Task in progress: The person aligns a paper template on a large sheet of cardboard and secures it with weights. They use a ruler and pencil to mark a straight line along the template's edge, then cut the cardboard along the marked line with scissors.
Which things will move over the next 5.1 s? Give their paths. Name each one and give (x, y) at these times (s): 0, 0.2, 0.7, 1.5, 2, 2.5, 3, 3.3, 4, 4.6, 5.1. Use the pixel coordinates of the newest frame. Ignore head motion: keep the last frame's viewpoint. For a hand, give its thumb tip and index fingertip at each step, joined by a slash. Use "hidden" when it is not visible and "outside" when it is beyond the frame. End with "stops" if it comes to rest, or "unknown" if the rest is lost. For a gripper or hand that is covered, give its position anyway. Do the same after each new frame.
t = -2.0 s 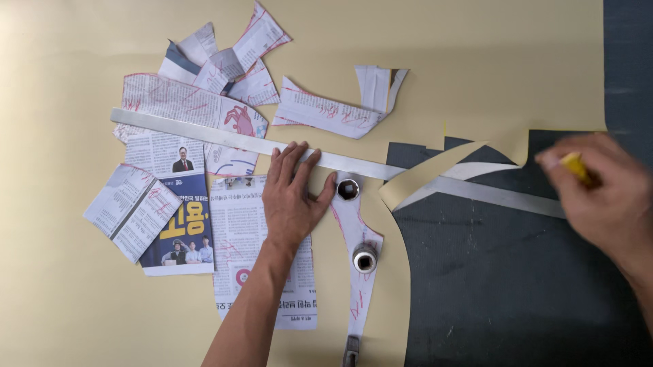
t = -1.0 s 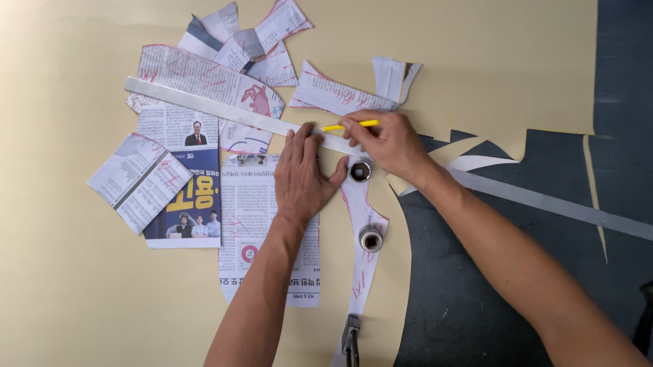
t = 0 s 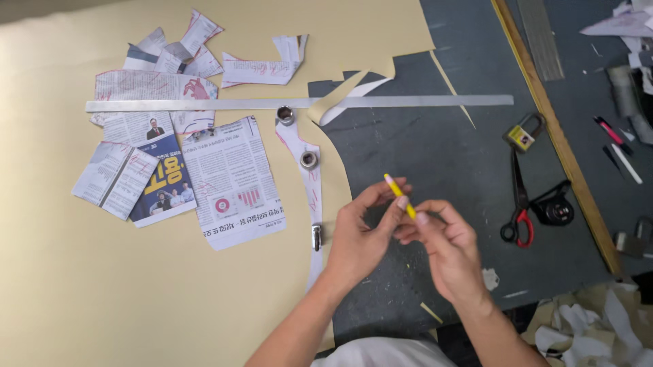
yellow peel-off marking pencil: (401, 198) (396, 220) (405, 232) (404, 275) (387, 236) (388, 233) (398, 240) (409, 246) (420, 244) (426, 249) (421, 253)
left hand: (405, 202)/(404, 180) (401, 213)/(404, 192) (408, 241)/(407, 215) (405, 256)/(409, 225) (388, 241)/(387, 217) (373, 234)/(381, 224) (371, 233)/(374, 232) (378, 239)/(381, 234) (258, 202)/(252, 193) (382, 249)/(390, 236) (395, 248)/(398, 242)
right hand: (422, 218)/(412, 211) (422, 225)/(420, 214) (418, 231)/(415, 225) (404, 248)/(406, 245) (394, 254)/(392, 242) (398, 248)/(398, 236) (399, 247)/(400, 237) (399, 248)/(401, 233) (425, 248)/(411, 252) (418, 252)/(408, 234) (410, 255)/(401, 239)

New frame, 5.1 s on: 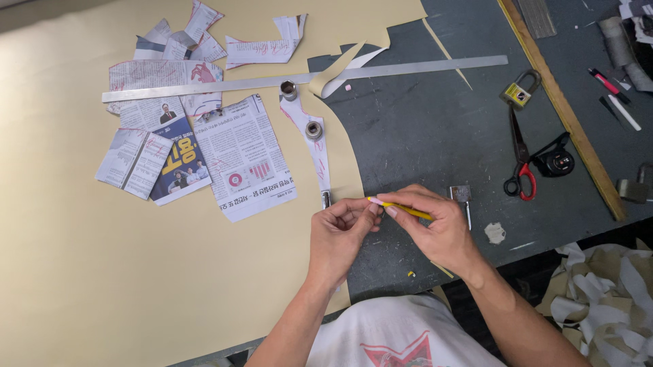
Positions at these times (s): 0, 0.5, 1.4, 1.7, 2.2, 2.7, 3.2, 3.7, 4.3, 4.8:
yellow peel-off marking pencil: (401, 209) (400, 209) (405, 195) (415, 193) (418, 193) (423, 196) (419, 174) (428, 171) (411, 142) (419, 78)
long steel ruler: (306, 79) (306, 79) (306, 79) (306, 79) (306, 79) (306, 79) (306, 79) (306, 79) (306, 79) (328, 94)
peeled pencil wrapper strip: hidden hidden (378, 196) (380, 193) (364, 195) (355, 192) (350, 190) (342, 180) (329, 175) (371, 224)
left hand: (376, 207)/(380, 203) (373, 208)/(378, 208) (368, 205)/(367, 204) (360, 205)/(361, 205) (336, 208)/(337, 209) (320, 210)/(320, 213) (310, 209)/(311, 212) (291, 201)/(292, 204) (280, 197)/(278, 199) (383, 182)/(370, 195)
right hand: (391, 212)/(380, 197) (390, 212)/(379, 198) (407, 202)/(399, 197) (417, 199)/(410, 195) (414, 200)/(406, 194) (419, 185)/(406, 182) (418, 180)/(412, 168) (423, 155)/(414, 152) (409, 131)/(398, 137) (405, 87)/(407, 81)

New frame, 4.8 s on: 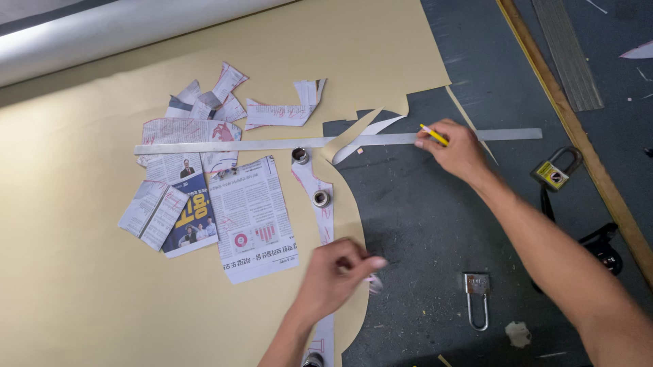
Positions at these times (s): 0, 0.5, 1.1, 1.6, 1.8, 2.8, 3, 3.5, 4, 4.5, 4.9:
yellow peel-off marking pencil: (435, 135) (420, 131) (507, 113) (558, 261) (516, 349) outside outside outside outside outside outside
long steel ruler: (339, 142) (332, 141) (381, 89) (446, 174) (396, 221) (268, 304) (270, 326) (272, 329) (275, 328) (269, 334) (272, 325)
curled beige and white offcut strip: (341, 143) (353, 128) (368, 140) (426, 207) (426, 207) hidden hidden hidden hidden hidden hidden
peeled pencil wrapper strip: (374, 283) (443, 213) (443, 213) (443, 213) (443, 213) hidden hidden hidden hidden hidden hidden
large chrome socket weight: (313, 361) (313, 361) (313, 361) (313, 361) (313, 361) (313, 361) (313, 361) outside outside outside outside
rectangular newspaper piece with red charts: (252, 218) (252, 218) (252, 218) (246, 227) (253, 228) (199, 235) (204, 231) stops
left hand: (374, 262)/(359, 274) (364, 157)/(349, 135) (387, 173)/(379, 158) (286, 231)/(268, 208) (289, 255)/(285, 228) (252, 293)/(247, 266) (254, 322)/(256, 297) outside outside outside (275, 312)/(277, 285)
right hand: (417, 144)/(421, 136) (410, 144)/(417, 129) (482, 119)/(486, 116) (538, 268)/(530, 264) (490, 349)/(485, 338) outside outside outside outside outside outside

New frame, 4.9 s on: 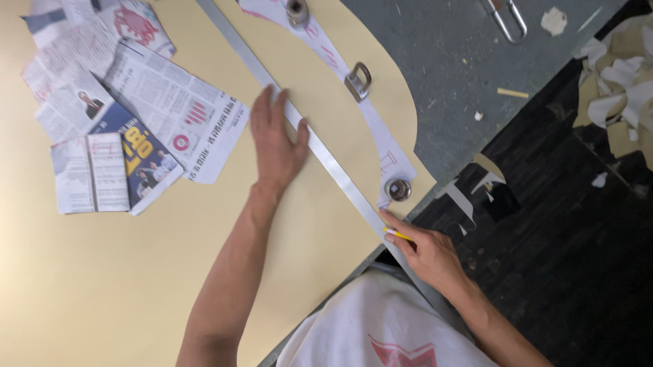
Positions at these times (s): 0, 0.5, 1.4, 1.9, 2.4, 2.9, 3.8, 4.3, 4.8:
long steel ruler: (311, 141) (306, 128) (316, 142) (314, 140) (312, 140) (300, 137) (310, 140) stops
left hand: (305, 126)/(287, 92) (302, 131)/(264, 70) unknown

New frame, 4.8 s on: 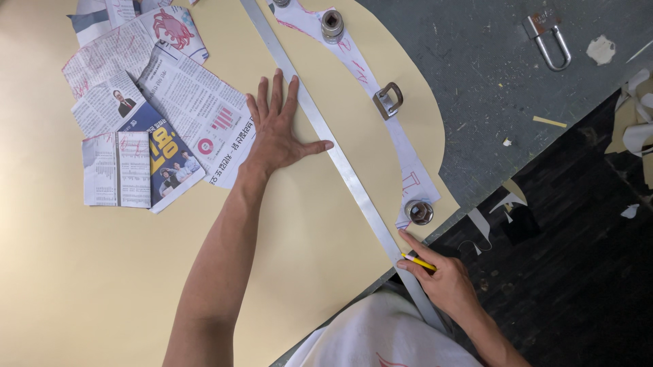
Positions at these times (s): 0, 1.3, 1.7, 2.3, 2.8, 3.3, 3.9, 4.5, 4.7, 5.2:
yellow peel-off marking pencil: (418, 262) (422, 266) (417, 262) (420, 263) (410, 254) (406, 253) (281, 57) outside (259, 23) (484, 272)
long steel ruler: (336, 153) (341, 162) (341, 161) (340, 161) (339, 159) (341, 160) (323, 140) (315, 119) (313, 123) (317, 141)
left hand: (331, 154)/(294, 79) (332, 158)/(297, 81) (334, 157)/(295, 82) (333, 158)/(295, 82) (336, 161)/(297, 84) (334, 157)/(294, 80) (332, 154)/(287, 75) (331, 149)/(286, 70) (328, 148)/(281, 70) (323, 147)/(276, 72)
right hand: (400, 265)/(403, 230) (419, 274)/(416, 253) (422, 275)/(417, 253) (423, 274)/(417, 253) (413, 262)/(409, 243) (409, 265)/(404, 245) (283, 66)/(279, 45) outside (275, 45)/(280, 47) (478, 309)/(468, 293)

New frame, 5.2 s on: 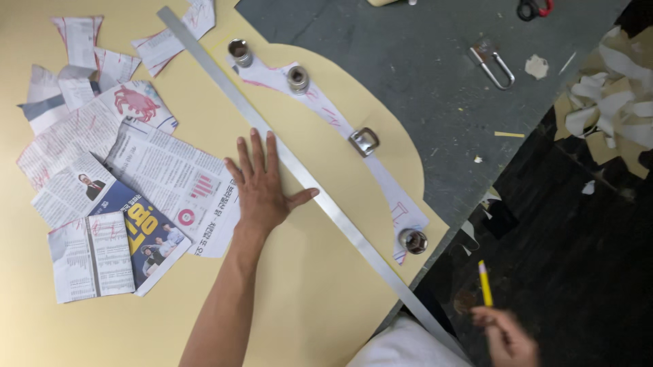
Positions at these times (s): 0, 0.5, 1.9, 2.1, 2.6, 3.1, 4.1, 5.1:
yellow peel-off marking pencil: (486, 284) (482, 312) (520, 228) (496, 214) (491, 211) (490, 212) stops
long steel ruler: (314, 191) (274, 167) (413, 148) (406, 142) stops
left hand: (320, 196)/(267, 135) (278, 158)/(249, 138) (311, 71)/(322, 40) (315, 70)/(320, 38) (313, 69)/(317, 36) (314, 66)/(319, 33) stops
right hand: (490, 322)/(478, 308) (459, 308)/(457, 305) (495, 255)/(509, 233) (475, 244)/(487, 218) (476, 238)/(484, 214) (474, 240)/(481, 215) stops

